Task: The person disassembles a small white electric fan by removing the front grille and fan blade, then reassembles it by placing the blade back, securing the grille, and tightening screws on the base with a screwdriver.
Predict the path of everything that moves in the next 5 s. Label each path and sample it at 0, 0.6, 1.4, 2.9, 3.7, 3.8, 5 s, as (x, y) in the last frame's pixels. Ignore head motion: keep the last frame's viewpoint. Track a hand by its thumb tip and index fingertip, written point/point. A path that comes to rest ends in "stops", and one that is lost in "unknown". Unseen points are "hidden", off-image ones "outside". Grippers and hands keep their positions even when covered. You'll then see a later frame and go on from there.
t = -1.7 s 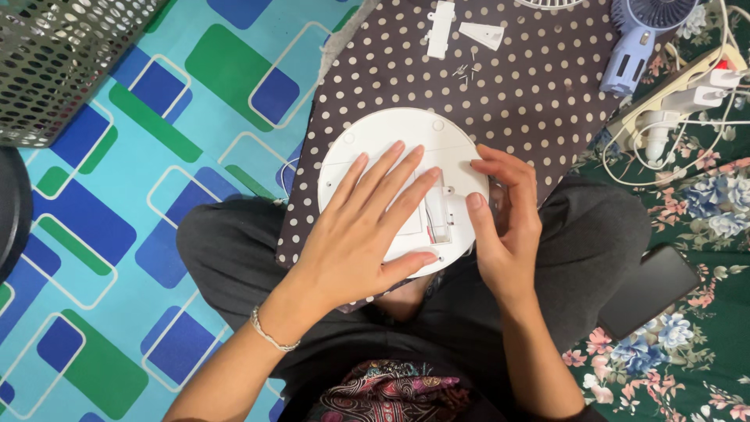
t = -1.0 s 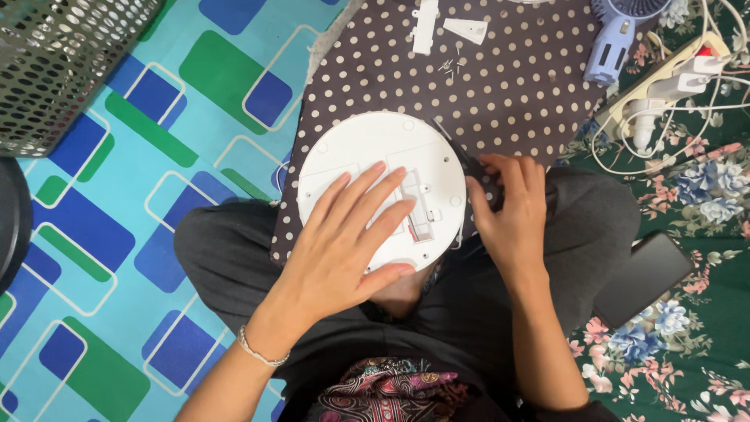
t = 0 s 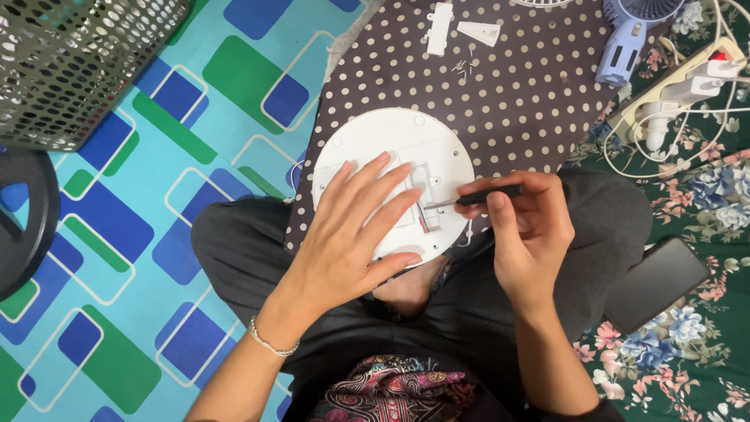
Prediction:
black-handled screwdriver: (478, 197) (585, 165) (479, 201) (464, 194) (517, 168) (515, 171) (470, 223)
left hand: (419, 259)/(416, 191) (366, 212)/(339, 159) (358, 217)/(323, 171) (416, 171)/(405, 133) (408, 157)/(415, 127) (408, 157)/(415, 128) (419, 150)/(413, 126)
right hand: (500, 192)/(505, 180) (581, 163)/(579, 152) (510, 187)/(504, 180) (500, 183)/(486, 179) (559, 171)/(543, 165) (555, 172)/(540, 168) (496, 208)/(478, 207)

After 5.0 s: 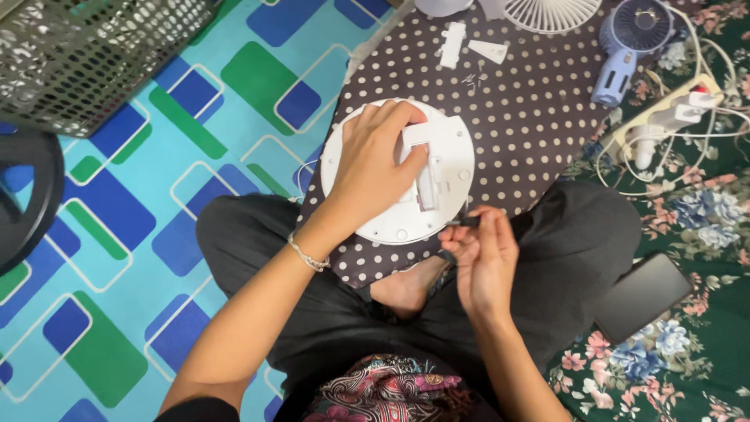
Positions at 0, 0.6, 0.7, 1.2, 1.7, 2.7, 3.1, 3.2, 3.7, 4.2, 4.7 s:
round white base cover plate: (400, 171) (397, 167) (396, 167) (402, 162) (400, 163) (417, 162) (419, 157) (420, 158) (421, 156) (426, 136) (319, 88)
black-handled screwdriver: (465, 222) (447, 224) (444, 227) (441, 222) (457, 214) (400, 237) (385, 233) (387, 233) (364, 231) (362, 227) (418, 263)
left hand: (423, 145)/(418, 123) (420, 137)/(410, 114) (420, 137)/(409, 112) (423, 131)/(419, 121) (418, 131)/(420, 116) (435, 126)/(427, 116) (436, 124)/(434, 110) (436, 125)/(432, 111) (439, 123)/(436, 109) (437, 102)/(436, 99) (275, 26)/(304, 39)
right hand: (491, 208)/(473, 207) (472, 218)/(457, 222) (467, 222)/(456, 223) (468, 219)/(459, 225) (475, 215)/(482, 217) (409, 250)/(414, 254) (397, 247)/(396, 263) (396, 246)/(398, 266) (376, 240)/(353, 242) (375, 231)/(358, 240) (455, 280)/(443, 264)

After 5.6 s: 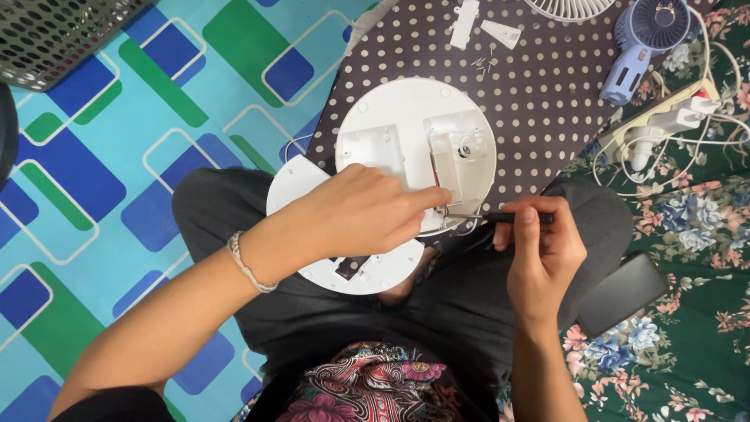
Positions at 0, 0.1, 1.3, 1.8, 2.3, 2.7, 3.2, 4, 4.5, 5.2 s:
round white base cover plate: (340, 229) (340, 229) (340, 229) (382, 187) (432, 163) (426, 158) (421, 154) (413, 141) (412, 146) (408, 150)
black-handled screwdriver: (498, 217) (499, 214) (463, 221) (539, 165) (540, 163) (524, 150) (508, 151) (497, 155) (500, 117) hidden
left hand: (415, 214)/(442, 198) (414, 214)/(437, 199) (410, 209)/(419, 178) (403, 108)/(396, 122) (459, 86)/(442, 71) (377, 183)/(346, 124) (409, 183)/(354, 123) (412, 185)/(325, 122) (383, 170)/(333, 108) (424, 170)/(417, 116)
right hand: (527, 205)/(515, 207) (529, 204)/(516, 206) (475, 220)/(479, 220) (544, 194)/(543, 185) (523, 156)/(527, 144) (510, 148)/(524, 141) (494, 142)/(507, 147) (479, 152)/(500, 146) (471, 122)/(489, 107) (479, 117)/(482, 118)

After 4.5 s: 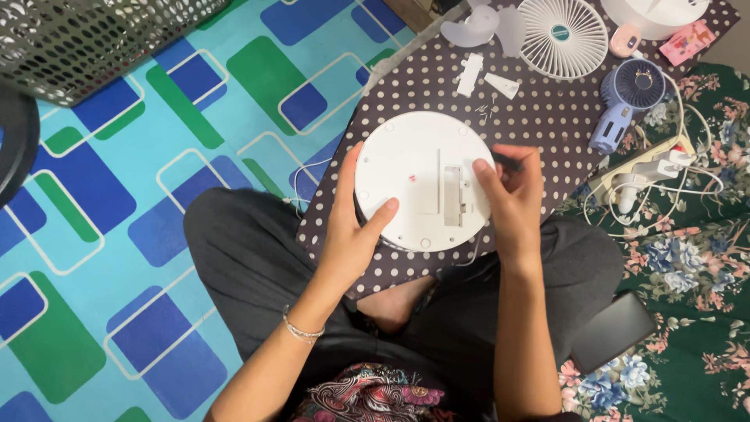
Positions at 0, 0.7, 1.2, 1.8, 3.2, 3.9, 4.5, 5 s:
black-handled screwdriver: (505, 161) hidden hidden hidden (546, 162) (542, 164) (540, 165) (536, 163)
left hand: (399, 202)/(358, 144) (436, 204)/(432, 156) (462, 221)/(465, 157) (419, 190)/(399, 128) (510, 238)/(518, 153) (507, 87)/(514, 86) (518, 69)/(523, 62) (473, 153)/(483, 147)
right hand: (479, 164)/(495, 151) (486, 160)/(488, 161) (481, 169)/(489, 167) (472, 185)/(493, 166) (555, 162)/(552, 160) (549, 162)/(545, 159) stops

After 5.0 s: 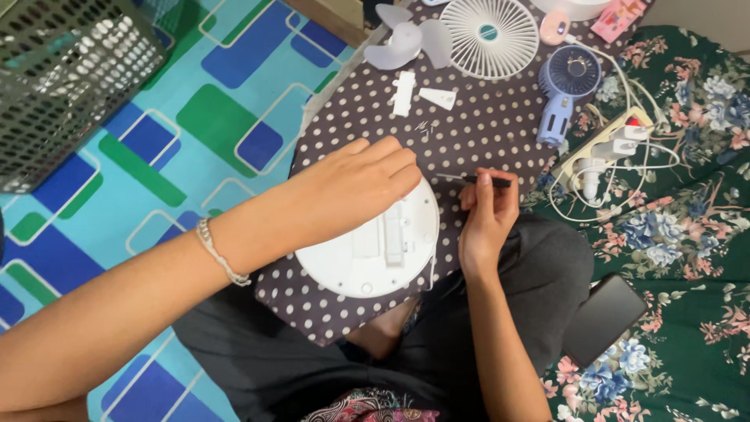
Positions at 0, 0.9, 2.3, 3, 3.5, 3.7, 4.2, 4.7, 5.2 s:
black-handled screwdriver: (475, 179) (478, 179) (485, 176) (463, 216) (448, 208) (445, 207) (448, 192) (462, 184) (427, 203)
left hand: (390, 195)/(398, 187) (405, 214)/(408, 209) (425, 191)/(430, 171) (415, 216)/(417, 204) (416, 216)/(413, 201) (414, 216)/(411, 203) (416, 214)/(412, 205) (425, 215)/(426, 200) (434, 211)/(428, 195)
right hand: (486, 175)/(481, 174) (487, 174)/(481, 176) (497, 173)/(490, 172) (459, 207)/(460, 200) (446, 202)/(446, 194) (444, 202)/(444, 194) (437, 188)/(451, 174) (437, 175)/(464, 185) (434, 206)/(425, 186)

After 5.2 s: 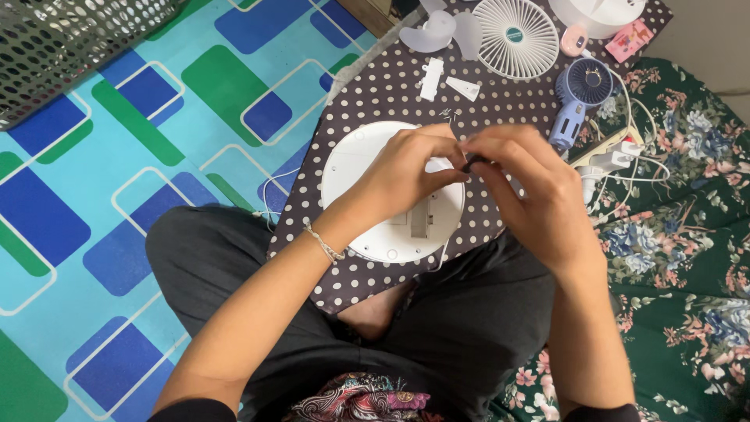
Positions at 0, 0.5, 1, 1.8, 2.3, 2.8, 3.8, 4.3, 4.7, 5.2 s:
round white base cover plate: (393, 192) (393, 192) (391, 187) (387, 187) (393, 188) (388, 188) (383, 181) stops
black-handled screwdriver: (475, 163) (484, 156) (467, 165) (460, 169) (458, 170) (491, 163) (451, 191) (456, 192) (451, 194) (460, 192)
left hand: (465, 179)/(461, 163) (471, 173)/(461, 165) (451, 185)/(466, 149) (449, 195)/(456, 150) (458, 203)/(448, 136) (444, 247)/(431, 165) (420, 250)/(432, 172) (417, 250)/(431, 174) (421, 250)/(430, 170) (445, 250)/(431, 170)
right hand: (478, 168)/(478, 145) (472, 170)/(490, 138) (464, 152)/(494, 148) (471, 173)/(482, 157) (466, 162)/(483, 151) (502, 174)/(512, 158) (501, 199)/(462, 180) (492, 190)/(474, 177) (499, 187)/(475, 182) (471, 191)/(515, 197)

